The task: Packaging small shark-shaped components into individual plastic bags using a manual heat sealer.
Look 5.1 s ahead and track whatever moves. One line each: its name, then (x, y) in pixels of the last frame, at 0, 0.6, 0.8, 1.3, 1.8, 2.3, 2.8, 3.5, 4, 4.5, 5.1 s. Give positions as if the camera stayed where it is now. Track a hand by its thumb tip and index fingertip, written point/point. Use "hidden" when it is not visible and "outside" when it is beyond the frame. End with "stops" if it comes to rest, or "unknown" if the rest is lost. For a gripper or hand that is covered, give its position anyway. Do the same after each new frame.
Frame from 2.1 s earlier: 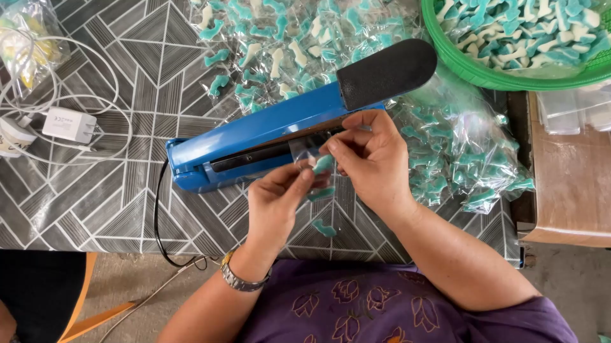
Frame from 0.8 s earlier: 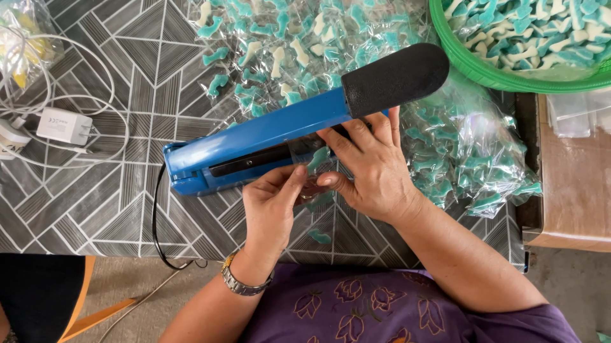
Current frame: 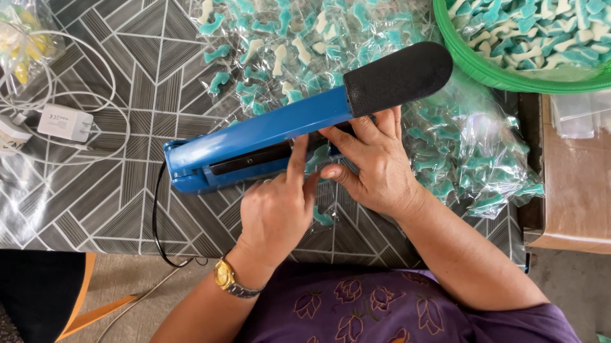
left hand: (315, 174)/(302, 137) (309, 184)/(290, 137) (300, 190)/(289, 171) (313, 189)/(304, 174) (312, 175)/(317, 179) (311, 176)/(324, 183) (309, 177)/(312, 203) (307, 177)/(310, 204) (308, 181)/(312, 200) (309, 184)/(300, 171) (310, 179)/(310, 189)
right hand: (314, 175)/(314, 124) (302, 177)/(313, 134) (300, 182)/(311, 135) (298, 184)/(310, 131) (301, 182)/(312, 130) (348, 226)/(345, 171) unknown

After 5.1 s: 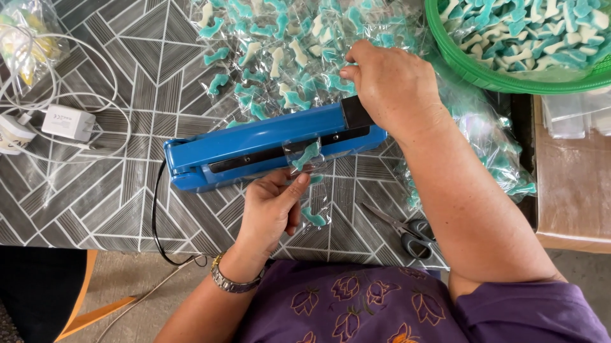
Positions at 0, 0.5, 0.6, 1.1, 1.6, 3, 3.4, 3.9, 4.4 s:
clear plastic sleeve with three teal shark gummies: (310, 180) (310, 181) (309, 181) (310, 183) (316, 188) (309, 193) stops
left hand: (306, 177)/(306, 188) (307, 180)/(311, 178) (307, 183)/(306, 172) (300, 196)/(289, 200) (307, 186)/(316, 178) (304, 191)/(310, 177) stops
right hand: (345, 74)/(350, 54) (345, 75)/(350, 57) (345, 74)/(350, 57) (344, 67)/(357, 63) (393, 38)/(376, 67) (277, 194)/(285, 136) (319, 129)/(320, 126) (313, 132)/(309, 126) (310, 140)/(313, 138)

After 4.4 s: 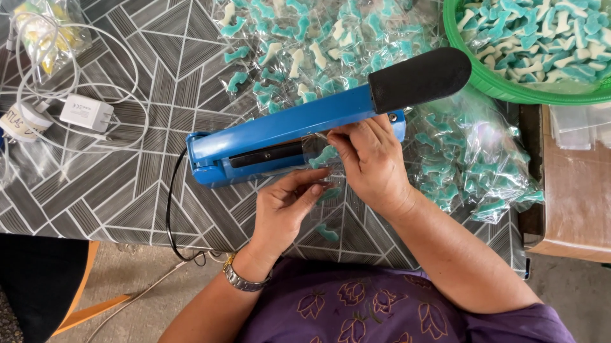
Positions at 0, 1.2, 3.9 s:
clear plastic sleeve with three teal shark gummies: (328, 190) (367, 202) hidden
left hand: (325, 187)/(329, 173) (357, 238)/(376, 230) (419, 294)/(421, 278)
right hand: (331, 137)/(335, 135) (375, 181)/(387, 163) (515, 118)/(514, 122)

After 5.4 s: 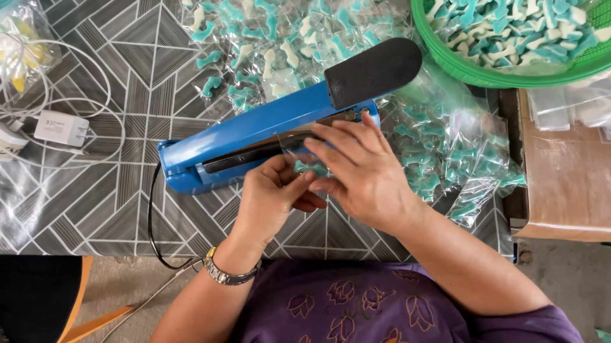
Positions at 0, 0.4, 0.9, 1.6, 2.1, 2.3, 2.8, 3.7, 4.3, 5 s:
blue heat sealer with black handle: (283, 122) (283, 122) (281, 127) (279, 137) (280, 136) (279, 136) (279, 137) (279, 139) (283, 146) (279, 126)
left hand: (312, 176)/(309, 167) (299, 170)/(308, 180) (300, 157)/(311, 174) (301, 157)/(312, 171) (307, 161)/(317, 169) (305, 158)/(315, 177) (305, 160)/(313, 177) (311, 163)/(314, 166) (314, 169)/(316, 172) (307, 159)/(314, 163)
right hand: (304, 185)/(307, 138) (306, 182)/(311, 141) (297, 43)/(344, 27) (319, 74)/(326, 42) (328, 67)/(326, 52) (327, 69)/(327, 60) (322, 71)/(333, 78) (322, 69)/(337, 88) (330, 83)/(346, 94) (320, 180)/(330, 118)

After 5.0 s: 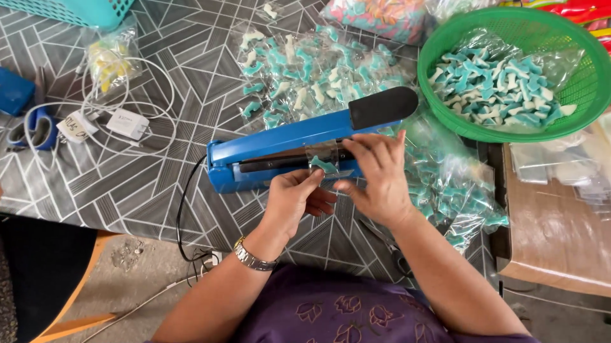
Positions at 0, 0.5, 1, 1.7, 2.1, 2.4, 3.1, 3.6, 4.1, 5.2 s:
left hand: (323, 171)/(327, 178) (322, 171)/(327, 181) (321, 167)/(325, 183) (324, 156)/(328, 174) (323, 157)/(326, 178) (325, 168)/(327, 184) (325, 162)/(326, 183) (326, 165)/(329, 181) (322, 169)/(331, 183) (320, 174)/(329, 187)
right hand: (332, 188)/(346, 141) (319, 198)/(324, 147) (308, 197)/(307, 152) (375, 169)/(361, 148) (363, 164)/(358, 146) (336, 134)/(341, 134) (334, 152)/(337, 154) (339, 143)/(340, 148) (337, 124)/(332, 111) (334, 107)/(346, 83)

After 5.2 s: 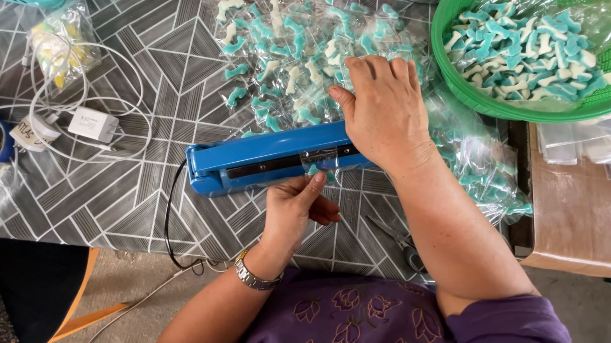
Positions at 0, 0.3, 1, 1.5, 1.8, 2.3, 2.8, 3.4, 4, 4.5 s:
right hand: (335, 93)/(348, 61) (335, 95)/(346, 67) (335, 94)/(345, 84) (335, 95)/(344, 87) (334, 94)/(344, 90) (360, 87)/(374, 80) (331, 196)/(338, 137) (299, 201)/(305, 140) (303, 200)/(299, 149) (325, 173)/(335, 134)

